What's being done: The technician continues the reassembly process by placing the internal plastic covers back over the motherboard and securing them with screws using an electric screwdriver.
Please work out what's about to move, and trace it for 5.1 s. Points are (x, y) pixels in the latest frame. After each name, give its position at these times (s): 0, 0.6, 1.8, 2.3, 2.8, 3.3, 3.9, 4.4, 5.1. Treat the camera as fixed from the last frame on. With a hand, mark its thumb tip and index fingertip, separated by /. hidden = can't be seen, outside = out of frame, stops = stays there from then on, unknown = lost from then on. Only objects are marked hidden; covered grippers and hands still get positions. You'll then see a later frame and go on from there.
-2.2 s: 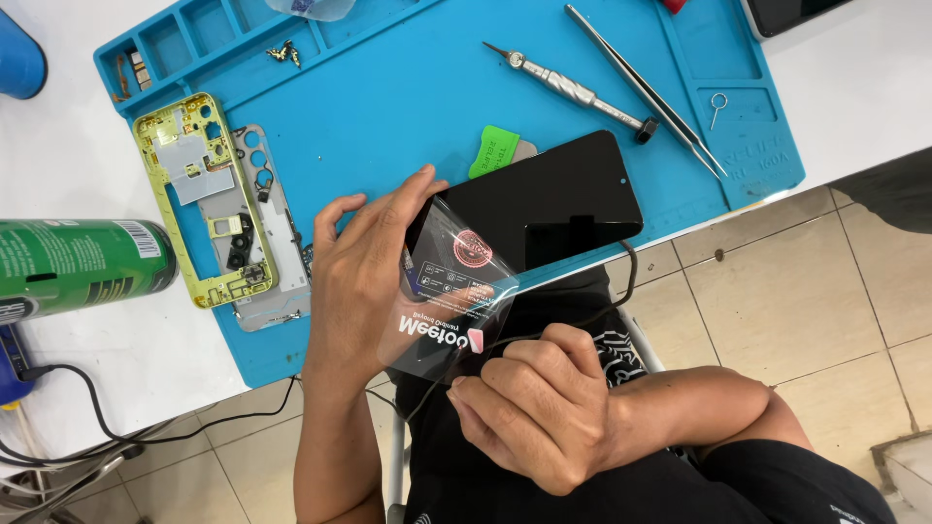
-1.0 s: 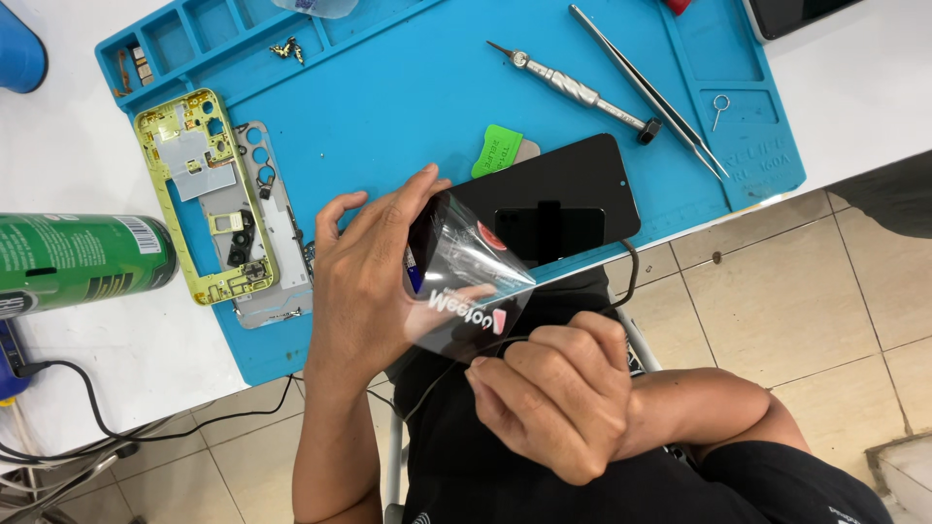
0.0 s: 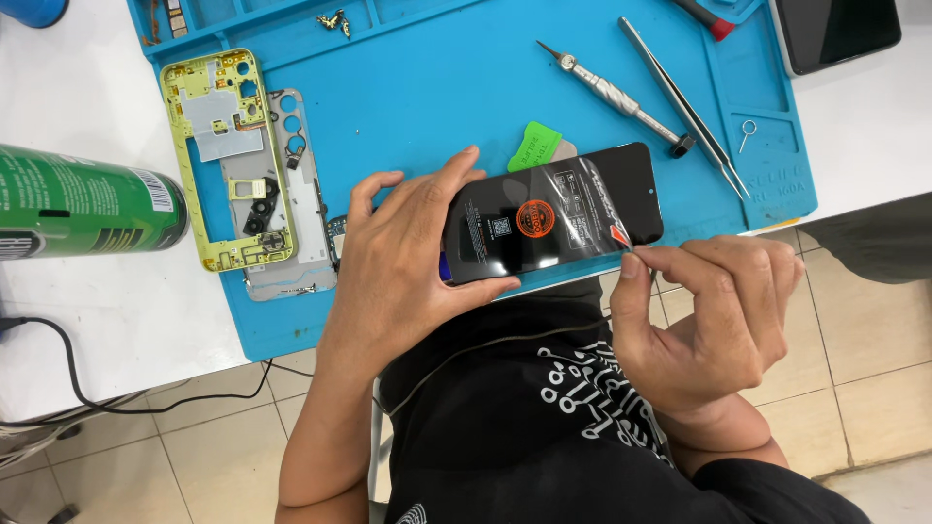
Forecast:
left hand: (523, 283)/(471, 154) (526, 285)/(475, 156) (522, 275)/(506, 201) (523, 277)/(500, 215) (522, 274)/(497, 204) (522, 277)/(493, 216) (522, 276)/(508, 216) (520, 275)/(512, 221) (522, 275)/(525, 216)
right hand: (637, 243)/(644, 258) (641, 260)/(650, 275) (655, 268)/(666, 275) (658, 267)/(670, 274) (657, 268)/(669, 275) (657, 263)/(671, 270) (665, 254)/(667, 266) (667, 240)/(671, 259) (672, 230)/(684, 241)

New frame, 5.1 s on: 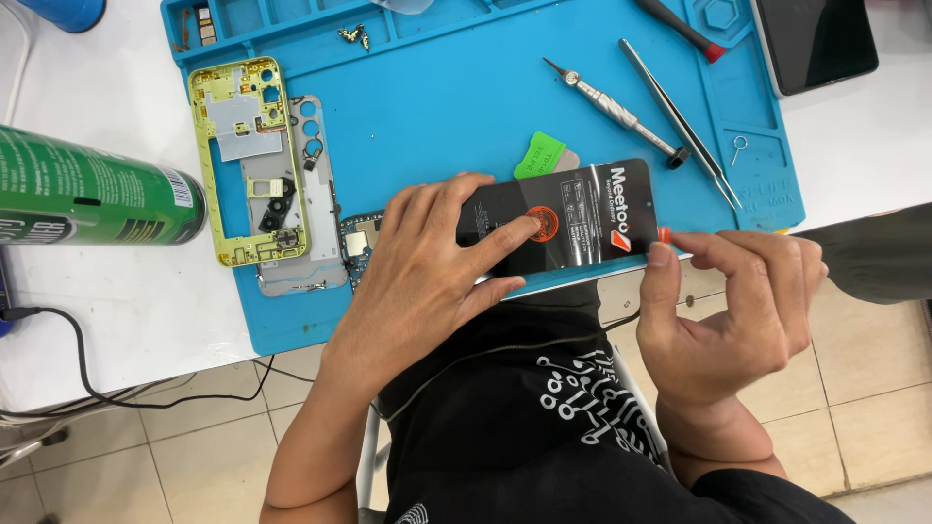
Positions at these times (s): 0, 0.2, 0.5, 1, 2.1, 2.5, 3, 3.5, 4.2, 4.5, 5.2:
silver metal tweezers: (681, 124) (681, 124) (681, 124) (681, 124) (681, 124) (681, 124) (681, 124) (681, 124) (681, 124) (669, 125) (647, 92)
left hand: (525, 274)/(529, 218) (519, 275)/(528, 217) (525, 277)/(530, 215) (528, 279)/(531, 215) (525, 277)/(532, 214) (522, 278)/(530, 216) (521, 285)/(505, 194) (431, 322)/(332, 198) (396, 344)/(389, 273) (389, 339)/(393, 261) (368, 306)/(363, 281)
right hand: (668, 232)/(679, 243) (658, 258)/(689, 241) (542, 302)/(558, 244) (579, 287)/(592, 218) (665, 262)/(685, 208) (619, 228)/(644, 169) (660, 227)/(688, 176) (555, 274)/(582, 153) (731, 87)/(736, 97) (678, 127)/(691, 133) (672, 88)/(693, 90)

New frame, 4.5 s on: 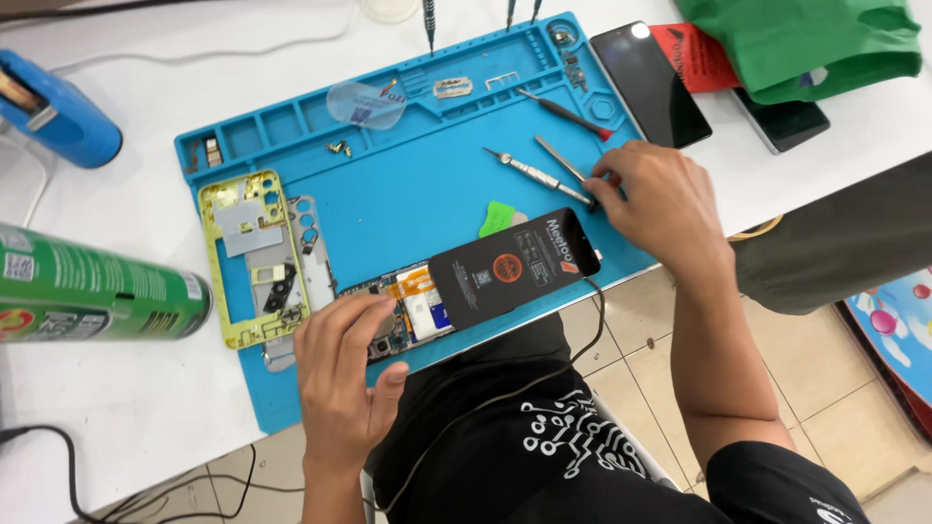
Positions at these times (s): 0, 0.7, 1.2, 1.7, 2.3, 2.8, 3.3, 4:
silver metal tweezers: (580, 176) (556, 155) (335, 265) (316, 267) (325, 257) (310, 261) (328, 320) (344, 266)
left hand: (400, 367)/(392, 308) (376, 346)/(369, 327) (324, 353)/(341, 328) (333, 341)/(346, 322) (346, 346)/(361, 326) (343, 349)/(344, 330) (385, 341)/(387, 344) (341, 340)/(356, 316)
right hand: (591, 183)/(601, 187) (578, 156)/(592, 156) (403, 277)/(368, 197) (366, 284)/(376, 261) (369, 274)/(371, 250) (380, 266)/(382, 233) (441, 286)/(456, 248) (391, 282)/(395, 250)

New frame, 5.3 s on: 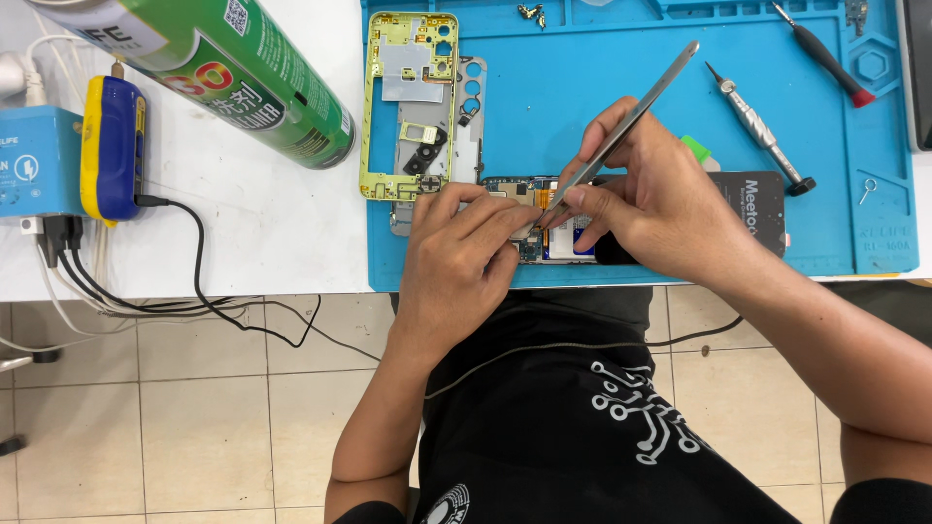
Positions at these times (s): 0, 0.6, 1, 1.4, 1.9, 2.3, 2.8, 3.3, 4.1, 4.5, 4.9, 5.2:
left hand: (502, 230)/(534, 210) (501, 230)/(535, 211) (501, 230)/(534, 209) (488, 226)/(522, 201) stops

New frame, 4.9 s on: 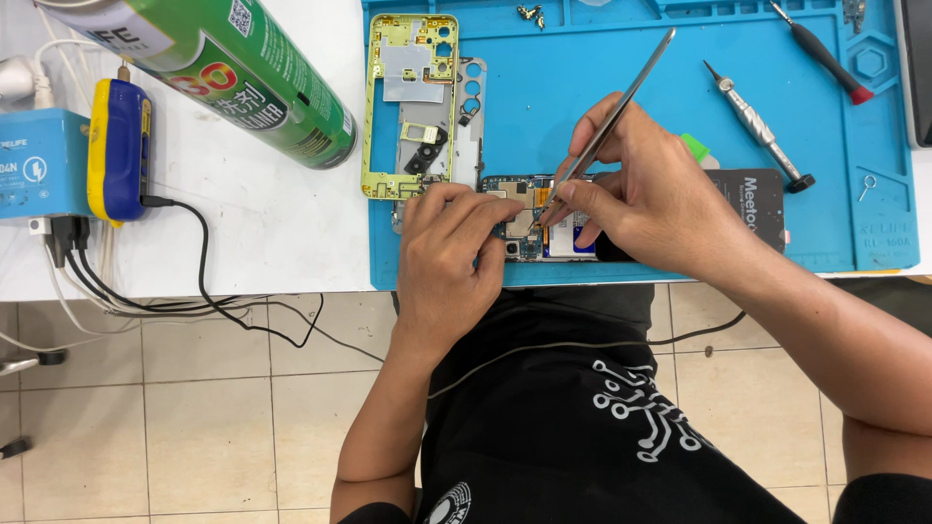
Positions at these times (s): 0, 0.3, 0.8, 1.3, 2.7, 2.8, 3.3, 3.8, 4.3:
black phone display panel: (690, 217) (690, 217) (690, 217) (690, 217) (725, 195) (725, 196) (720, 199) stops
clear Meetoo protective film: (690, 217) (690, 217) (690, 217) (690, 217) (718, 195) (718, 197) (712, 200) stops
silver metal tweezers: (604, 130) (605, 130) (604, 130) (604, 129) outside outside outside outside outside
left hand: (483, 227)/(519, 206) (483, 227)/(519, 206) (486, 227)/(519, 205) (486, 228)/(519, 206) (657, 262)/(662, 124) (655, 262)/(659, 125) (661, 261)/(660, 130) (664, 260)/(662, 134) (661, 260)/(669, 138)
right hand: (559, 188)/(579, 155) (559, 188)/(579, 155) (559, 186)/(578, 154) (559, 186)/(579, 154) (887, 178)/outside (885, 178)/outside (901, 197)/outside (888, 194)/(920, 127) (910, 202)/outside

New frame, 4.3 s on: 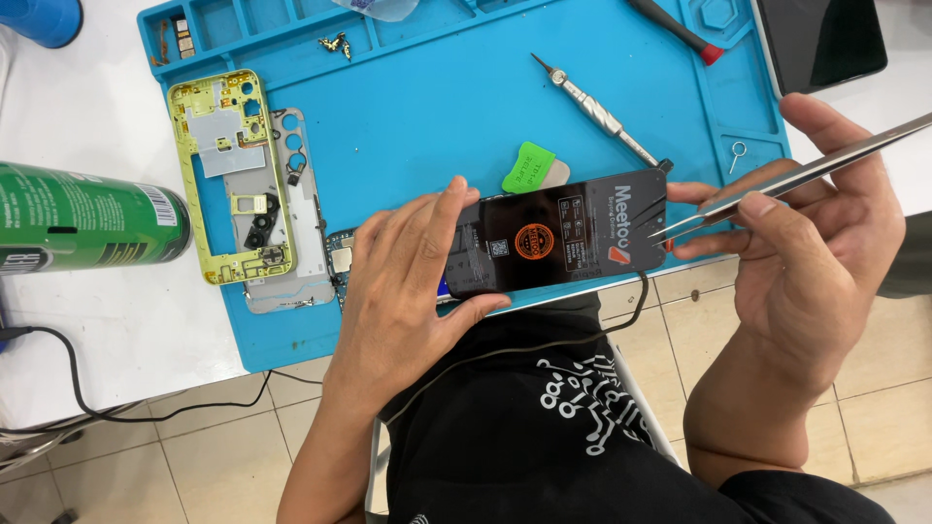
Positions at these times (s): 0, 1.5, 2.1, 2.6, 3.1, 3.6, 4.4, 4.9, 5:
black phone display panel: (552, 234) (544, 246) (536, 257) (539, 246) (534, 248) (534, 254) (540, 258) (536, 240) (508, 236)
clear Meetoo protective film: (540, 240) (538, 248) (531, 257) (531, 247) (528, 249) (528, 255) (531, 257) (517, 253) (491, 253)
silver metal tweezers: (794, 179) (827, 142) (698, 124) (696, 141) stops
left hand: (516, 296)/(459, 188) (513, 299)/(458, 188) (509, 306)/(454, 196) (338, 298)/(344, 286) (378, 289)/(373, 284) (382, 282)/(377, 285) (513, 309)/(499, 223) (531, 329)/(496, 175) (520, 335)/(473, 167)
right hand: (750, 193)/(785, 102) (749, 180)/(777, 86) (713, 155)/(732, 172) (623, 210)/(630, 221) (595, 251)/(601, 265) (563, 267)/(571, 279) (586, 300)/(554, 187) (717, 402)/(798, 155) (894, 273)/(884, 195)

